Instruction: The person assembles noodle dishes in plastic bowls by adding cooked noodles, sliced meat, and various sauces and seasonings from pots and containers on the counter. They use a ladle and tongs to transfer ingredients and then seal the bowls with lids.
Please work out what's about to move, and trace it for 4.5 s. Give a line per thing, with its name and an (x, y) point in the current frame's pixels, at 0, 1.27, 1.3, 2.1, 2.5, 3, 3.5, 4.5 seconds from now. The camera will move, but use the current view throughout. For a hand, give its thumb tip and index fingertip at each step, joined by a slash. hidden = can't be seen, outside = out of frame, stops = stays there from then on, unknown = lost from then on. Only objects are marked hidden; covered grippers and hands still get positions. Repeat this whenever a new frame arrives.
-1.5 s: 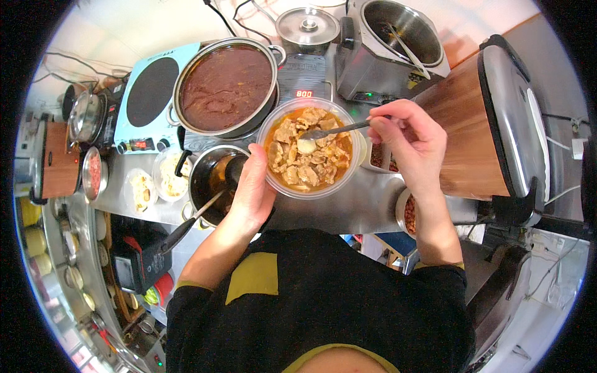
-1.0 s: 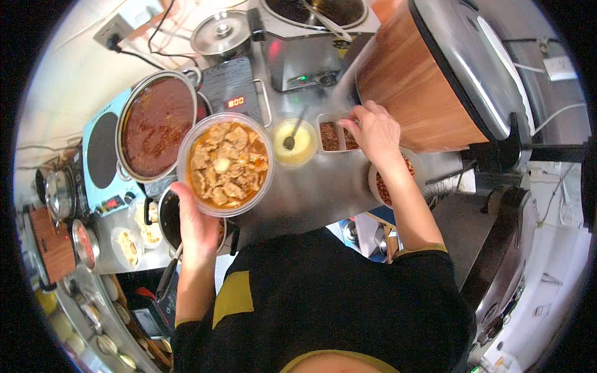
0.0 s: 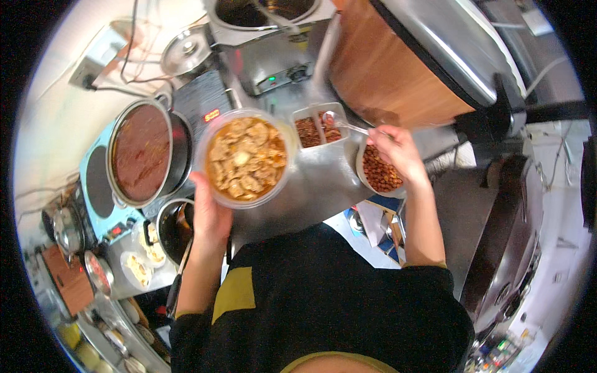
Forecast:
clear plastic bowl of sliced meat in orange broth: (245, 159) hidden hidden (269, 155) (275, 153) (232, 162) (242, 160) (262, 157)
small metal spoon with gold end: (356, 129) (334, 127) (335, 127) (308, 135) (311, 134) (347, 126) (349, 131) (352, 125)
right hand: (370, 133)/(368, 144) (337, 129)/(340, 126) (339, 128)/(342, 125) (334, 138)/(331, 138) (337, 133)/(334, 134) (357, 135)/(358, 132) (359, 132)/(357, 130) (369, 132)/(366, 132)

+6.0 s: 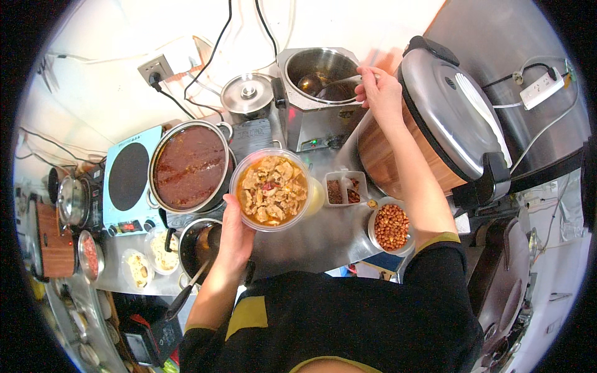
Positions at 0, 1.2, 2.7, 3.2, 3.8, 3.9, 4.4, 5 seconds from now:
clear plastic bowl of sliced meat in orange broth: (271, 190) (292, 148) (201, 195) (130, 268) (111, 307) (113, 312) (104, 325) (105, 347)
long steel ladle: (338, 83) (358, 135) (329, 94) (341, 92) (341, 92) (341, 92) hidden hidden
left hand: (224, 195)/(253, 181) (249, 146)/(271, 141) (148, 220)/(177, 190) (109, 303)/(118, 273) (106, 337)/(108, 311) (108, 340)/(110, 315) (107, 345)/(107, 330) (108, 360)/(109, 352)
right hand: (363, 70)/(357, 74) (438, 135)/(415, 130) (347, 108)/(344, 97) (324, 146)/(343, 147) (341, 148)/(353, 146) (337, 147)/(344, 142) (90, 255)/(90, 249) (77, 311)/(78, 307)

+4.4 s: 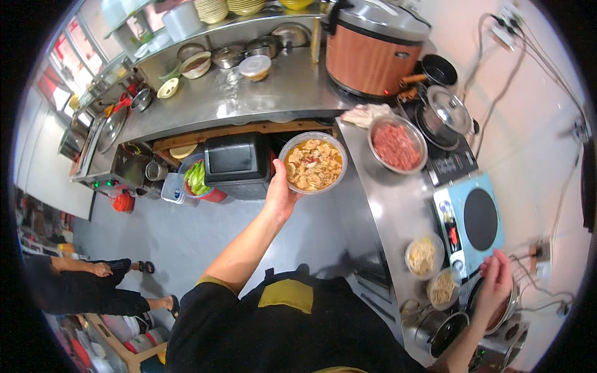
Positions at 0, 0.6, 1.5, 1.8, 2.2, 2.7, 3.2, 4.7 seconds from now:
clear plastic bowl of sliced meat in orange broth: (312, 163) (224, 103) (212, 85) (212, 85) (215, 84) (210, 82) (208, 85) (224, 79)
clear round plastic lid: (255, 64) (255, 64) (240, 75) (218, 87) (218, 86) (213, 85) (210, 87) (224, 78)
clear round plastic lid: hidden hidden (245, 62) (245, 62) (245, 62) (245, 62) (245, 62) (280, 93)
left hand: (275, 159)/(296, 159) (207, 114)/(217, 115) (201, 93)/(209, 96) (206, 96)/(210, 97) (210, 94)/(208, 90) (216, 94)/(212, 85) (211, 99)/(201, 94) (209, 92)/(201, 89)
right hand: (493, 261)/(493, 254) (273, 72)/(277, 74) (258, 76)/(262, 80) (237, 91)/(241, 94) (231, 93)/(241, 88) (222, 89)/(221, 78) (221, 90)/(219, 79) (297, 110)/(305, 108)

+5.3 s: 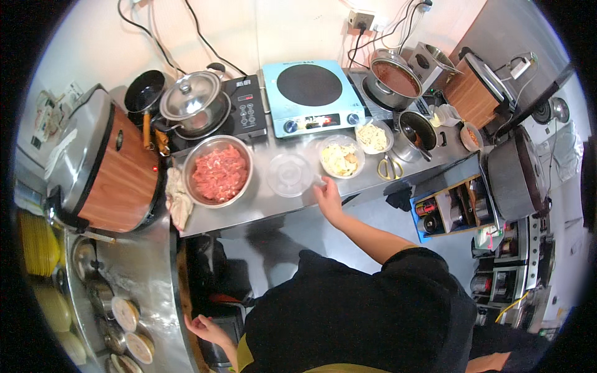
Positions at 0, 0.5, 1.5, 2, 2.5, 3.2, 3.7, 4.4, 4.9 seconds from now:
steel pot with black handles: (414, 135) (414, 135) (419, 129) (430, 113) (385, 78) (317, 70) stops
black-handled ladle: (419, 146) (419, 146) (437, 132) (451, 123) (405, 100) (346, 66) (347, 68) (359, 63) (361, 89)
clear plastic bowl of noodles: (340, 159) (340, 159) (340, 159) (340, 159) (340, 159) (340, 159) (334, 162) (312, 117) (307, 113)
left hand: (200, 319)/(185, 318) (261, 276)/(254, 268) (391, 112)/(391, 116) (399, 99)/(402, 101) (337, 77)/(343, 76) (265, 79)/(278, 79) (320, 181)/(321, 191) (290, 130)/(293, 129) (282, 120)/(290, 121)
right hand: (314, 187)/(319, 180) (416, 170)/(397, 175) (449, 162)/(444, 144) (472, 151)/(464, 141) (424, 111)/(407, 116) (355, 76)/(352, 79) (359, 72)/(358, 77) (372, 66)/(369, 72) (387, 92)/(370, 101)

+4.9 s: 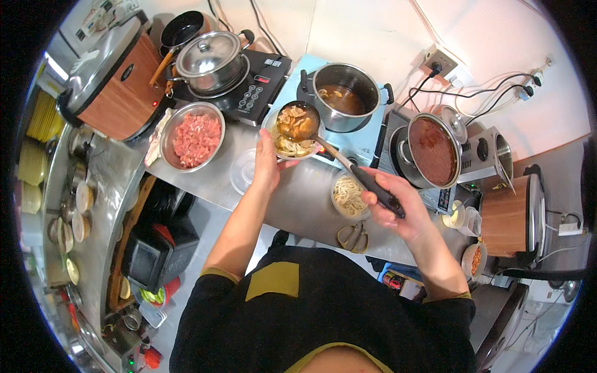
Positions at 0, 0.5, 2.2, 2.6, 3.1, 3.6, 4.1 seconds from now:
black-handled ladle: (338, 155) (329, 160) (373, 108) (351, 147) (371, 157) (403, 155) (378, 117)
clear plastic bowl of noodles: (292, 136) (282, 139) (297, 123) (294, 130) (301, 143) (304, 184) (305, 174)
left hand: (261, 129)/(282, 131) (249, 140)/(266, 135) (257, 126)/(275, 127) (260, 126)/(283, 126) (265, 139)/(286, 141) (278, 177)/(271, 176) (311, 77)/(308, 90)
right hand: (382, 176)/(361, 170) (358, 214)/(356, 183) (407, 123)/(386, 122) (398, 181)/(381, 167) (413, 207)/(400, 185) (437, 198)/(422, 181) (384, 158)/(391, 132)

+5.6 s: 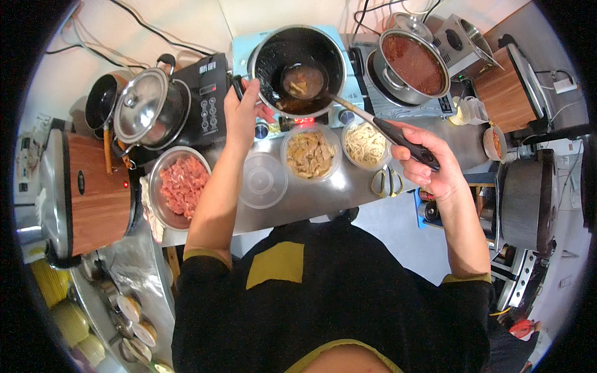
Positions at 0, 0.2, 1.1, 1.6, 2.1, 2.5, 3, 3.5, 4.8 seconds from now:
steel pot with black handles: (298, 72) (280, 65) (246, 71) (246, 74) (266, 88) (281, 95) (288, 92) (291, 89) (246, 83)
black-handled ladle: (356, 111) (361, 118) (353, 167) (348, 173) (326, 127) (324, 136) (333, 127) (329, 129) (360, 175)
left hand: (255, 79)/(255, 91) (243, 76)/(243, 88) (209, 89)/(214, 96) (207, 93)/(213, 99) (221, 104)/(224, 111) (232, 105)/(235, 112) (237, 103)/(241, 110) (239, 100)/(246, 108) (198, 104)/(205, 110)
right hand: (412, 133)/(386, 124) (428, 151)/(399, 141) (382, 204)/(373, 186) (372, 226)/(372, 195) (373, 186)/(366, 151) (372, 170)/(358, 146) (377, 168)/(366, 142) (388, 157)/(366, 144) (384, 228)/(385, 197)

